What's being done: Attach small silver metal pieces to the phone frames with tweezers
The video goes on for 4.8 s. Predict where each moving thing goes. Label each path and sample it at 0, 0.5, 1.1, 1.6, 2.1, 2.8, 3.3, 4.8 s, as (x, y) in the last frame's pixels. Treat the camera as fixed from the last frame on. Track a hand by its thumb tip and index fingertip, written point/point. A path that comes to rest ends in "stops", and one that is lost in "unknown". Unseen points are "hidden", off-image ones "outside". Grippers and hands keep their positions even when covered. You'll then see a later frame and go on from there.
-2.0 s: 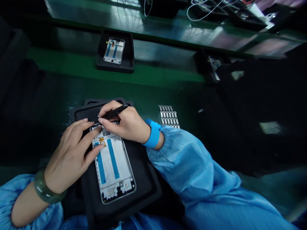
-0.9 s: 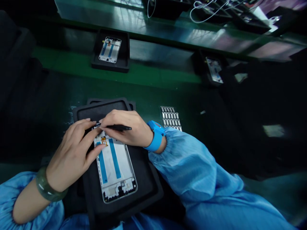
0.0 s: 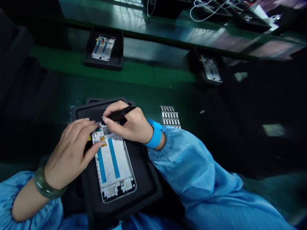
black tweezers: (119, 114) (119, 114) (121, 111) (125, 106) (117, 110) (136, 94) (127, 97) (199, 105)
black foam tray: (117, 163) (117, 163) (117, 163) (117, 163) (117, 163) (117, 163) (119, 164) (173, 61)
silver phone frame with blue strips: (114, 162) (114, 162) (114, 162) (114, 162) (114, 162) (114, 162) (118, 163) (163, 55)
black foam tray: (104, 49) (104, 49) (104, 49) (104, 49) (104, 49) (104, 49) (82, 43) (126, 168)
silver phone frame with blue strips: (103, 48) (103, 48) (103, 48) (103, 48) (103, 48) (103, 48) (80, 42) (111, 151)
left hand: (99, 142)/(99, 126) (96, 128)/(95, 121) (97, 124)/(95, 123) (97, 125)/(95, 123) (100, 133)/(95, 122) (93, 121)/(86, 102) (86, 67)/(84, 59) (145, 219)/(142, 180)
right hand: (107, 118)/(105, 116) (107, 118)/(105, 116) (107, 116)/(107, 114) (109, 112)/(110, 107) (105, 115)/(104, 110) (127, 96)/(122, 97) (127, 100)/(125, 96) (189, 99)/(190, 102)

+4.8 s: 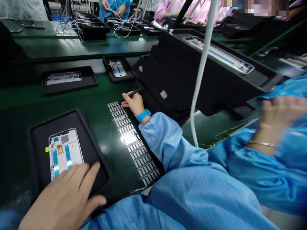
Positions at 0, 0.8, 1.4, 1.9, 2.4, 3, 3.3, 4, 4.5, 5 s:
black tweezers: (131, 95) (130, 95) (128, 96) (126, 97) (126, 97) (121, 94) (97, 101) (69, 117) stops
silver phone frame with blue strips: (66, 157) (74, 167) stops
small silver metal piece: hidden hidden hidden hidden (115, 108) (102, 105) (81, 124) (60, 136) stops
left hand: (102, 195)/(100, 167) (122, 132)/(123, 118) (120, 114)/(114, 106) (118, 113)/(114, 108) (118, 113)/(114, 107) (106, 105)/(103, 113) (79, 126)/(80, 135) (60, 158)/(56, 146) (60, 158)/(58, 146) (60, 157)/(64, 141)
right hand: (123, 93)/(126, 95) (122, 95)/(124, 96) (121, 95)/(123, 97) (119, 97)/(120, 97) (120, 97)/(120, 96) (111, 91)/(111, 90) (83, 105)/(85, 105) (53, 123)/(60, 124) (55, 126)/(61, 126) (54, 128)/(59, 126)

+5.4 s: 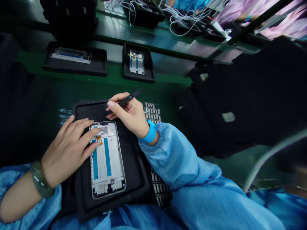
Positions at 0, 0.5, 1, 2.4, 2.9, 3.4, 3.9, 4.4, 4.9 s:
black tweezers: (125, 101) (116, 110) (114, 111) (107, 110) (100, 115) (112, 110) (111, 111) stops
right hand: (107, 104)/(109, 103) (102, 114)/(101, 107) (100, 115)/(100, 110) (98, 113)/(93, 108) (95, 118)/(87, 113) (100, 114)/(98, 108) stops

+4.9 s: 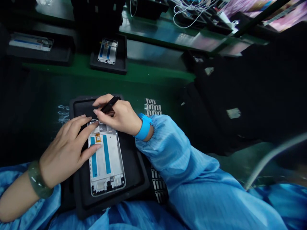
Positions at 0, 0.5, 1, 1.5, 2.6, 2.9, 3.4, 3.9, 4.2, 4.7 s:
black tweezers: (108, 107) (113, 105) (100, 109) (110, 102) (120, 99) (119, 98) (119, 98) (119, 98) (122, 95) (166, 70)
black foam tray: (109, 155) (109, 155) (109, 155) (109, 155) (109, 155) (110, 155) (112, 157) (114, 158) (115, 159) (162, 49)
silver phone frame with blue strips: (106, 157) (106, 157) (106, 157) (106, 157) (106, 157) (107, 157) (109, 159) (111, 160) (112, 160) (157, 42)
black foam tray: (109, 54) (109, 54) (109, 54) (109, 54) (109, 54) (109, 54) (109, 54) (109, 54) (109, 54) (80, 44)
silver phone frame with blue strips: (108, 52) (108, 52) (108, 52) (108, 52) (108, 52) (108, 52) (108, 52) (108, 52) (108, 52) (76, 42)
left hand: (96, 144)/(97, 124) (97, 144)/(97, 123) (98, 145)/(96, 124) (97, 143)/(97, 124) (97, 136)/(97, 122) (96, 120)/(95, 120) (94, 119)/(96, 119) (95, 120)/(95, 120) (82, 77)/(79, 69) (78, 59)/(70, 63)
right hand: (96, 111)/(95, 105) (100, 108)/(100, 103) (93, 112)/(87, 109) (98, 109)/(97, 103) (114, 106)/(114, 93) (114, 104)/(114, 94) (115, 103)/(114, 93) (115, 102)/(114, 93) (121, 94)/(119, 91) (162, 71)/(159, 75)

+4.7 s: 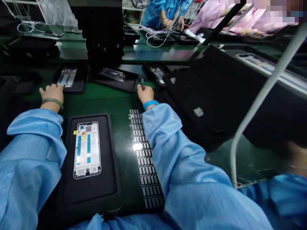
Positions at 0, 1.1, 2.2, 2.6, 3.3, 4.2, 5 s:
black tweezers: (143, 85) (162, 120) (149, 106) (144, 109) (147, 108) (151, 107) (160, 103)
black foam tray: (70, 79) (101, 170) (98, 168) stops
silver phone frame with blue strips: (67, 77) (94, 162) stops
small silver metal piece: hidden hidden hidden hidden hidden (132, 115) (145, 102)
left hand: (69, 88)/(65, 91) (119, 188)/(121, 166) (138, 144)/(140, 127) (135, 123)/(131, 116) (131, 118)/(129, 119) (127, 114)/(128, 115) (133, 118)/(123, 94)
right hand: (140, 86)/(139, 89) (151, 117)/(152, 117) (141, 105)/(143, 106) (137, 108)/(140, 109) (140, 105)/(142, 107) (144, 104)/(143, 105) (158, 97)/(158, 98)

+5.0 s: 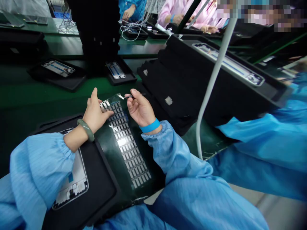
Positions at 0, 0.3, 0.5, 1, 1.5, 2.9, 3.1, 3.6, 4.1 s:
black tweezers: (134, 96) (131, 101) (122, 108) (102, 118) (70, 117) (67, 117) (66, 120) (64, 127) (65, 127)
clear sheet of silver metal pieces: (125, 142) (108, 141) stops
small silver metal piece: (120, 96) (109, 105) (99, 118) (85, 129) (58, 136) (58, 141) stops
left hand: (111, 114)/(97, 90) (113, 114)/(109, 107) (97, 118)/(98, 120) (81, 135)/(82, 138) (58, 160)/(54, 146) (58, 158)/(61, 145) stops
right hand: (131, 90)/(131, 91) (125, 96)/(124, 95) (110, 109)/(110, 104) (83, 127)/(84, 122) (54, 123)/(61, 121) (51, 124)/(56, 122) (50, 128)/(55, 123) (55, 134)/(52, 130) (55, 135)/(51, 131)

